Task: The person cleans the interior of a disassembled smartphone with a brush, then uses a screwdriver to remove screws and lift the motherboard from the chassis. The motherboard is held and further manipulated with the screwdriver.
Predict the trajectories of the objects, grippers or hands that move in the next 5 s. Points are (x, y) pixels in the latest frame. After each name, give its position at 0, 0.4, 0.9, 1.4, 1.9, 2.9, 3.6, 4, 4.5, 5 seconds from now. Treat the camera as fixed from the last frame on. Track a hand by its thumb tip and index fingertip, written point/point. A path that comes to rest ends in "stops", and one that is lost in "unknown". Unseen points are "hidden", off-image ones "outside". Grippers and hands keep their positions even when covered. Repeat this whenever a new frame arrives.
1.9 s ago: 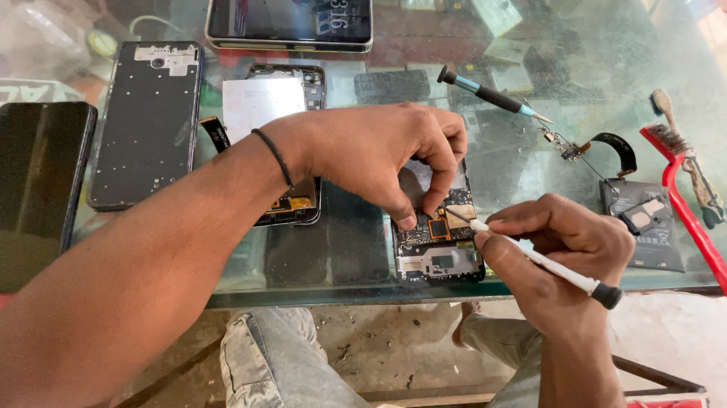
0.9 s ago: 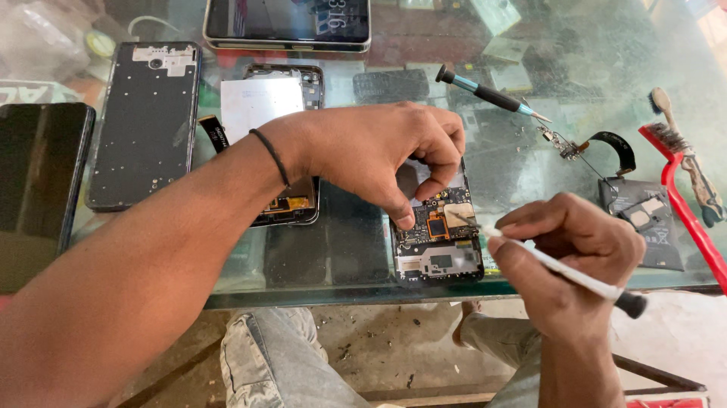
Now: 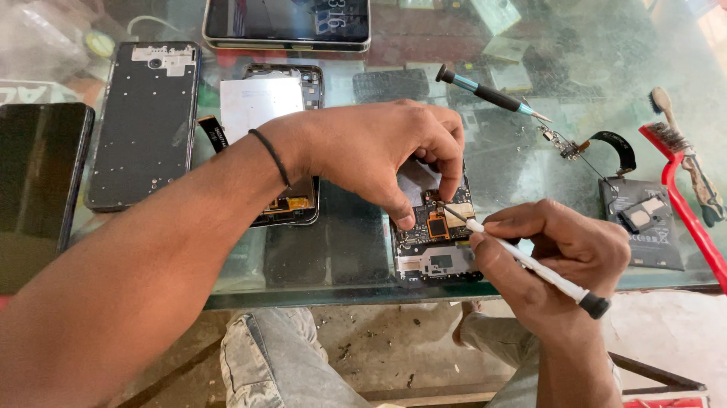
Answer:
white screwdriver with black cap: (532, 263) (536, 266) (549, 250) (545, 256) (540, 273) (514, 309) (504, 299) (509, 300) (512, 290) (513, 291)
left hand: (407, 230)/(441, 202) (408, 230)/(441, 202) (407, 230)/(441, 202) (407, 235)/(445, 179) (409, 222)/(445, 176) (412, 217)/(447, 206) (413, 200)/(449, 207) stops
right hand: (489, 231)/(499, 224) (490, 231)/(499, 224) (502, 222)/(506, 228) (495, 225)/(506, 225) (493, 247)/(503, 240) (475, 270)/(489, 266) (461, 262)/(480, 260) (466, 264)/(482, 259) (476, 256)/(493, 253) (472, 257)/(490, 253)

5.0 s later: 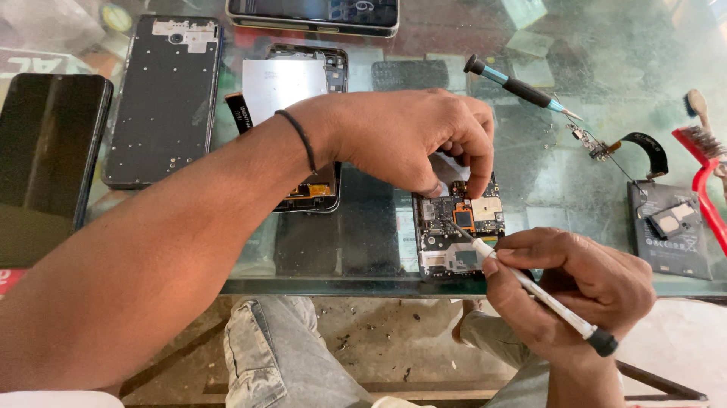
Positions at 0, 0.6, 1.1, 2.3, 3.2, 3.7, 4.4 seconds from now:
white screwdriver with black cap: (536, 290) (535, 288) (533, 282) (520, 276) (523, 278) (532, 282) (545, 278)
left hand: (433, 196)/(470, 200) (432, 195)/(470, 199) (431, 195)/(469, 199) (437, 189)/(469, 201) stops
right hand: (494, 254)/(513, 250) (496, 254)/(514, 249) (496, 246)/(512, 245) (489, 247)/(501, 237) (491, 248)/(504, 240) (500, 244)/(514, 243) (513, 240)/(527, 242)

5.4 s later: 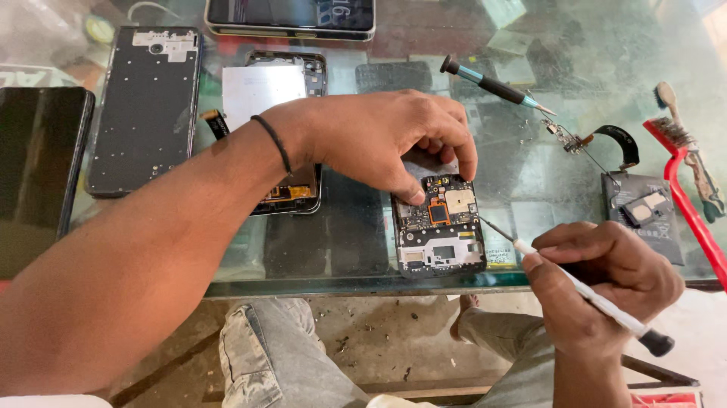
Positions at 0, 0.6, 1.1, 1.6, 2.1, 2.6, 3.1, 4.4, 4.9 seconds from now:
white screwdriver with black cap: (577, 284) (567, 285) (561, 288) (560, 286) (548, 287) (547, 289) (554, 284) (519, 289) (514, 292)
right hand: (538, 247)/(552, 256) (527, 246)/(539, 251) (519, 248)/(535, 251) (519, 248)/(533, 246) (509, 257)/(527, 249) (510, 262)/(524, 252) (510, 251)/(526, 257) (486, 255)/(511, 262) (484, 262)/(503, 261)

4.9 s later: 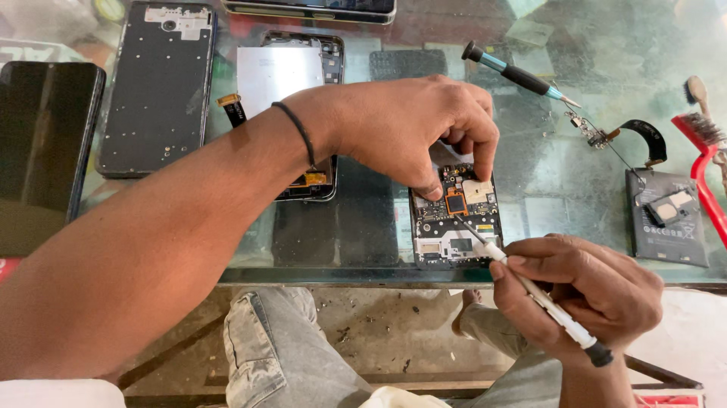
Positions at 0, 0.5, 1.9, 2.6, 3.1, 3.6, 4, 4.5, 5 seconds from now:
white screwdriver with black cap: (533, 290) (530, 291) (517, 288) (574, 257) (546, 279) (558, 285) (568, 283) (599, 210) (606, 200)
phone motherboard: (454, 197) (454, 197) (457, 196) (445, 199) (465, 147) (461, 153) (464, 161) (482, 170) (520, 152)
open phone chassis with silver bracket: (456, 218) (455, 218) (458, 217) (436, 220) (441, 205) stops
left hand: (435, 202)/(476, 184) (431, 192)/(474, 182) (435, 199)/(478, 179) (447, 232)/(465, 173) (485, 127)/(467, 138) (484, 127)/(463, 145) (489, 138)/(483, 152) (494, 141)/(496, 145) (499, 154)/(473, 132)
right hand: (502, 258)/(523, 258) (494, 253)/(517, 262) (491, 262)/(507, 257) (592, 236)/(543, 225) (495, 250)/(510, 233) (520, 256)/(517, 236) (573, 253)/(531, 243) (528, 187)/(565, 179) (519, 180)/(587, 167)

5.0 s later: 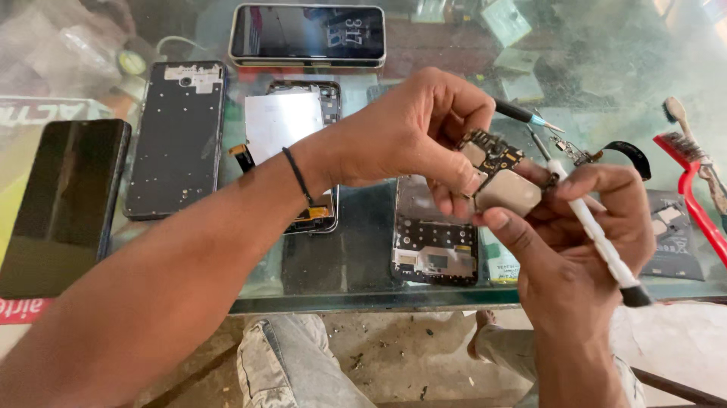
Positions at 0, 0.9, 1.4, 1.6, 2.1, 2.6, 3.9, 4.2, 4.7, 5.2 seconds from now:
white screwdriver with black cap: (587, 220) (647, 268) (529, 276) (532, 283) (532, 274) (546, 272) (548, 270) (544, 269) (543, 269) (538, 264)
phone motherboard: (501, 178) (497, 172) (492, 184) (494, 184) (495, 184) (498, 186) (492, 167) stops
left hand: (479, 182)/(455, 162) (476, 201)/(461, 208) (468, 214)/(463, 214) (468, 214)/(464, 208) (472, 216)/(463, 212) (469, 216)/(465, 210) (479, 213)/(472, 192) (477, 201)/(469, 197) stops
right hand: (505, 203)/(567, 188) (608, 240)/(605, 211) (508, 238)/(531, 241) (505, 235)/(528, 242) (510, 231)/(532, 237) (524, 228)/(546, 242) (527, 226)/(548, 241) (523, 227)/(545, 240) (519, 227)/(545, 243) (516, 220)/(535, 240)

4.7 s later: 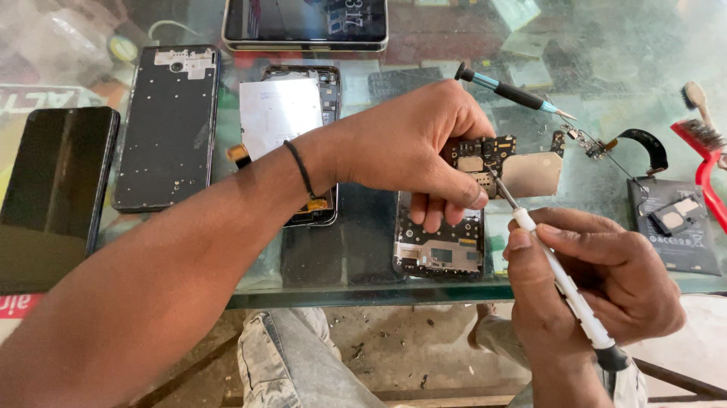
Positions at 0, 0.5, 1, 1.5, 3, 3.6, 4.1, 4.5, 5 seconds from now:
white screwdriver with black cap: (557, 269) (551, 263) (536, 259) (611, 249) (607, 229) (611, 229) (611, 230) (608, 230) (605, 230)
left hand: (482, 199)/(470, 201) (487, 196)/(475, 198) (486, 198)/(486, 205) (479, 200)/(467, 202) (484, 164)/(482, 192) (474, 151)/(481, 192) (480, 164)/(476, 195) (497, 168)/(485, 182) (494, 136)/(483, 168)
right hand: (531, 224)/(558, 241) (527, 217)/(547, 238) (513, 227)/(538, 241) (594, 211)/(602, 210) (537, 189)/(592, 176) (543, 189)/(597, 177) (543, 188)/(597, 178) (540, 190)/(595, 177) (536, 188)/(592, 177)

